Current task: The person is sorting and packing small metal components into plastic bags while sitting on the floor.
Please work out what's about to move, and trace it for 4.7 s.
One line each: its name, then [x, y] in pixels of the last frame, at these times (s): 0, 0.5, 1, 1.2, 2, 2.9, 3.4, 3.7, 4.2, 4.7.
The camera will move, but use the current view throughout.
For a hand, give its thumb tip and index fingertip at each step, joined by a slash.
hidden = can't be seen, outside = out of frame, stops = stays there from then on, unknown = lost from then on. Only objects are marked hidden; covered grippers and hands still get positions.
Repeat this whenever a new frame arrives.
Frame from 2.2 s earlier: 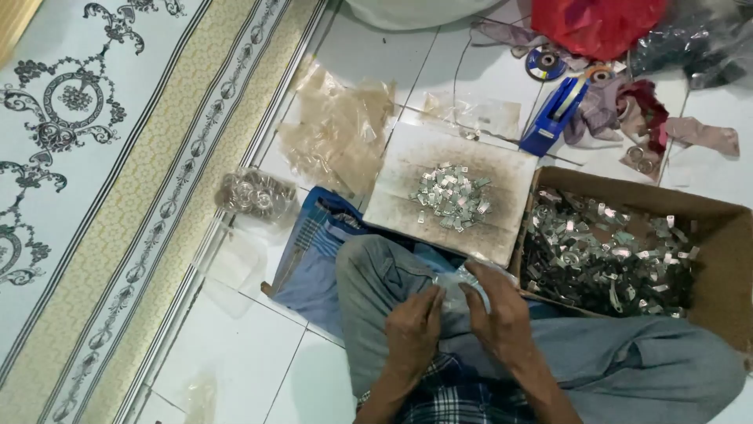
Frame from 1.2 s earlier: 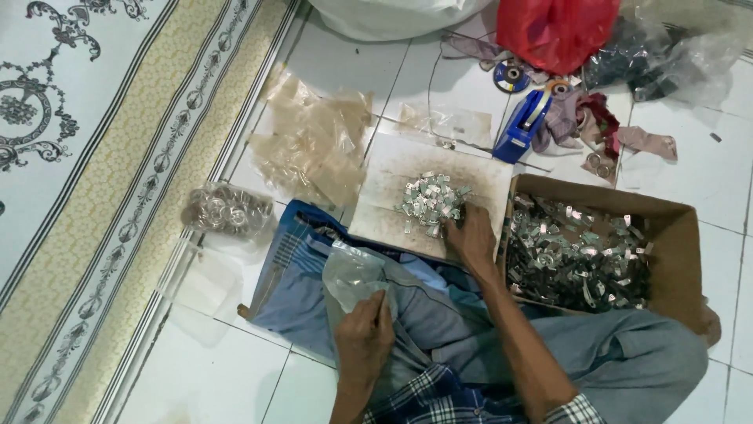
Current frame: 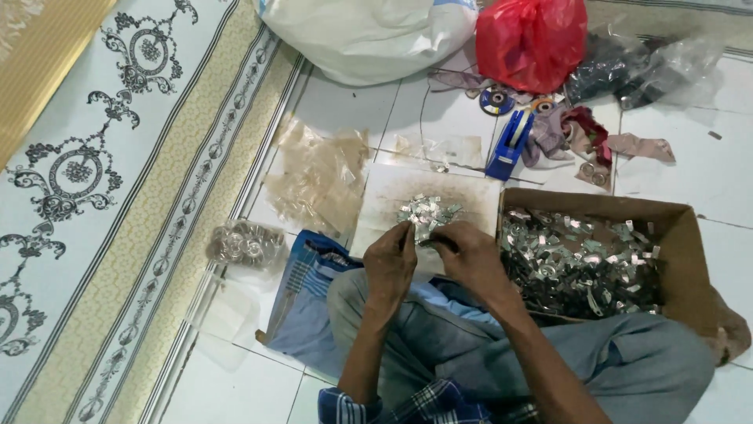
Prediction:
small clear plastic bag: [424, 244] [420, 252] [400, 244] [400, 247] [401, 252] [421, 244] [443, 248] [458, 246] [444, 245] [434, 248]
left hand: [414, 228]/[411, 224] [407, 229]/[409, 226] [381, 224]/[381, 220] [379, 230]/[381, 230] [386, 238]/[387, 235] [411, 219]/[416, 218] [438, 218]/[441, 216] [454, 218]/[455, 215] [434, 217]/[441, 213] [424, 219]/[429, 217]
right hand: [436, 243]/[432, 231] [428, 236]/[420, 230] [442, 253]/[448, 239] [436, 253]/[452, 232] [451, 241]/[446, 229] [423, 228]/[419, 223] [446, 232]/[436, 226] [463, 240]/[447, 220] [448, 232]/[445, 224] [432, 234]/[428, 227]

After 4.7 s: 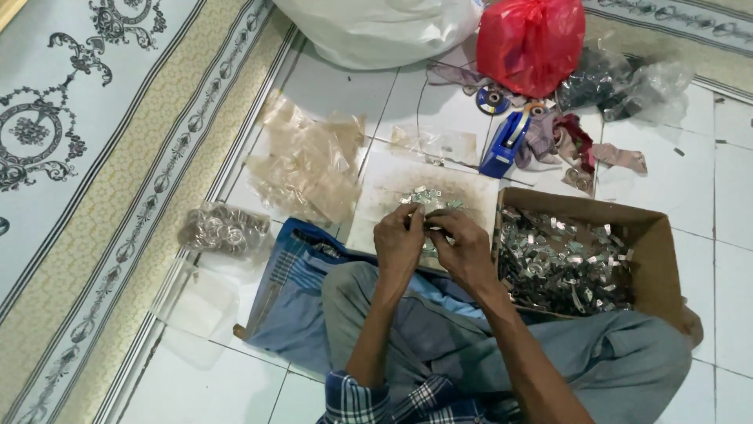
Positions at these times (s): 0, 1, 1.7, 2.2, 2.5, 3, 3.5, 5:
small clear plastic bag: [428, 240] [415, 222] [440, 228] [436, 232] [435, 236] [442, 232] [422, 215] [422, 217]
pile of small metal clips: [426, 200] [418, 212] [456, 219] hidden hidden hidden [435, 238] [424, 233]
left hand: [420, 211]/[424, 209] [398, 201]/[397, 200] [431, 197]/[429, 199] [429, 193]/[434, 189] [426, 206]/[433, 201] [435, 201]/[437, 198] [398, 196]/[399, 193] [408, 192]/[407, 200]
right hand: [428, 226]/[425, 219] [428, 229]/[429, 212] [468, 221]/[471, 223] [443, 221]/[444, 203] [443, 232]/[439, 225] [446, 215]/[446, 198] [437, 188]/[427, 181] [437, 235]/[438, 221]

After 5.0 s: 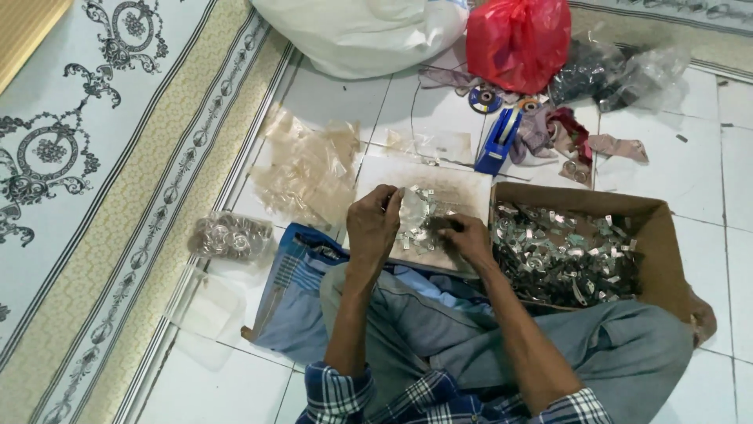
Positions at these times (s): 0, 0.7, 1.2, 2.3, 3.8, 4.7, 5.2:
small clear plastic bag: [416, 216] [417, 230] [447, 227] [438, 222] [413, 206] [411, 209] [417, 218]
pile of small metal clips: [424, 233] [431, 254] [431, 254] [431, 254] [424, 229] [416, 221] [431, 240]
left hand: [401, 192]/[401, 200] [410, 186]/[409, 191] [443, 192]/[446, 193] [425, 193]/[428, 191] [391, 171]/[393, 168] [391, 190]/[392, 189] [406, 195]/[405, 194]
right hand: [439, 236]/[440, 221] [421, 214]/[422, 205] [460, 209]/[448, 198] [450, 203]/[454, 201] [443, 236]/[454, 215] [431, 244]/[433, 230] [451, 235]/[451, 228]

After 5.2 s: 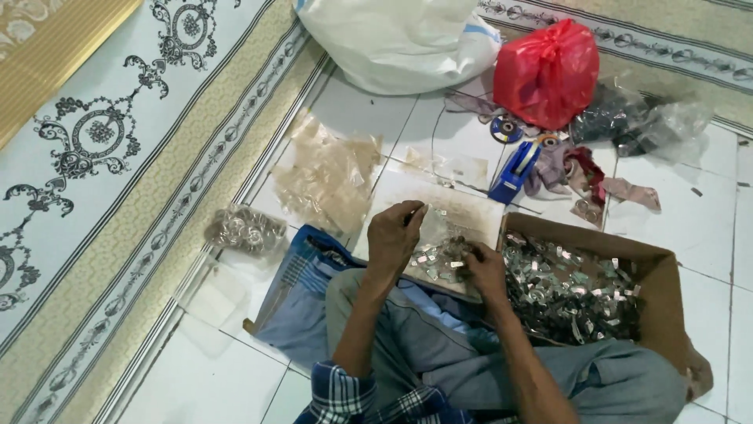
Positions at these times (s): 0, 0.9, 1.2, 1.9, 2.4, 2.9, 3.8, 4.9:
small clear plastic bag: [433, 236] [449, 241] [449, 243] [431, 218] [410, 228] [413, 229] [429, 242] [444, 247]
pile of small metal clips: [441, 258] [447, 257] [447, 257] [447, 257] [430, 234] [428, 228] [439, 263] [439, 263]
left hand: [425, 211]/[424, 211] [447, 203]/[449, 201] [447, 205]/[452, 202] [417, 188]/[420, 181] [388, 212]/[393, 210] [393, 215]/[395, 211] [421, 216]/[426, 213] [436, 213]/[441, 210]
right hand: [461, 256]/[461, 249] [455, 226]/[452, 211] [459, 220]/[454, 210] [458, 233]/[464, 228] [441, 246]/[444, 236] [426, 251]/[425, 237] [433, 216]/[436, 202] [447, 227]/[443, 210]

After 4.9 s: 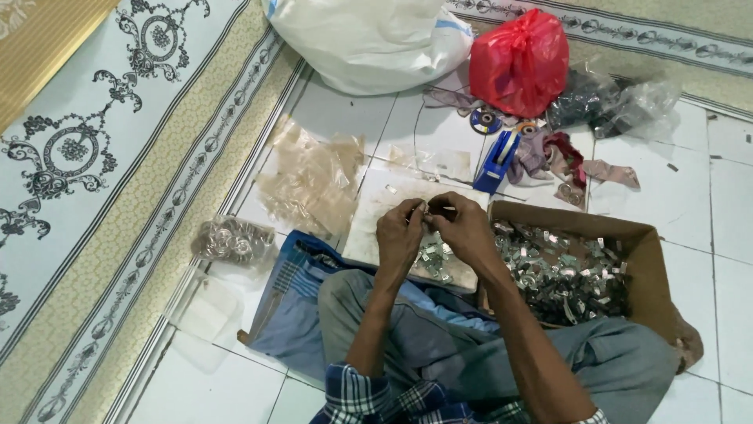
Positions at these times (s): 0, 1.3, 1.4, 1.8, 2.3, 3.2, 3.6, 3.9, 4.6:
small clear plastic bag: [431, 241] [397, 230] [401, 229] [407, 230] [412, 240] [411, 217] [383, 242] [390, 232] [411, 216]
pile of small metal clips: [433, 257] [418, 228] [418, 227] [425, 234] [424, 245] [424, 245] [424, 245] [421, 215] [418, 232]
left hand: [421, 208]/[426, 205] [374, 212]/[378, 208] [382, 211]/[386, 208] [393, 212]/[395, 211] [398, 212]/[405, 209] [388, 198]/[392, 194] [358, 226]/[363, 224] [361, 233]/[366, 230] [391, 197]/[394, 198]
right hand: [433, 222]/[428, 205] [420, 255]/[432, 230] [421, 255]/[425, 234] [447, 250]/[440, 232] [414, 231]/[413, 217] [421, 190]/[419, 181] [425, 292]/[452, 254] [407, 245]/[430, 212] [429, 242]/[425, 227]

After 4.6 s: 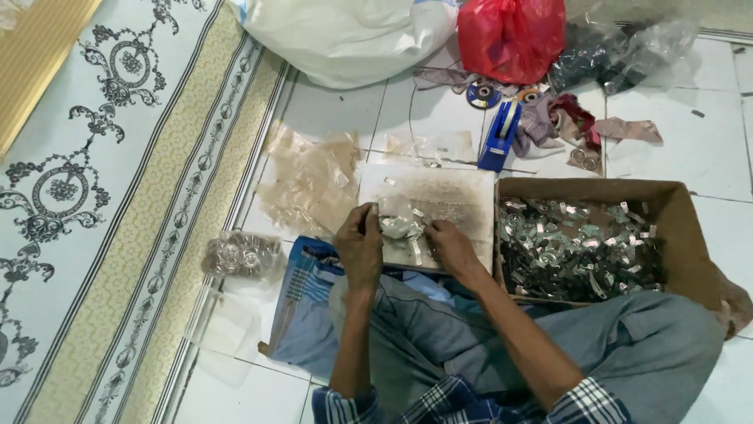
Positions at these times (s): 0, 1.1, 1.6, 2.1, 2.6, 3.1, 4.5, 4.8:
small clear plastic bag: [398, 223] [417, 218] [414, 217] [380, 167] [385, 225] [391, 210] [394, 205] [367, 192]
pile of small metal clips: [414, 233] [428, 248] [428, 248] [428, 248] [407, 237] [410, 242] [411, 242] [416, 236]
left hand: [373, 206]/[378, 206] [395, 191]/[401, 189] [390, 190]/[397, 188] [356, 136]/[362, 137] [361, 194]/[367, 193] [371, 186]/[376, 185] [365, 176]/[370, 175] [344, 167]/[352, 167]
right hand: [431, 239]/[425, 223] [414, 199]/[410, 180] [418, 185]/[416, 169] [438, 258]/[439, 245] [408, 246]/[405, 208] [439, 232]/[430, 219] [419, 191]/[418, 179] [408, 287]/[402, 257]

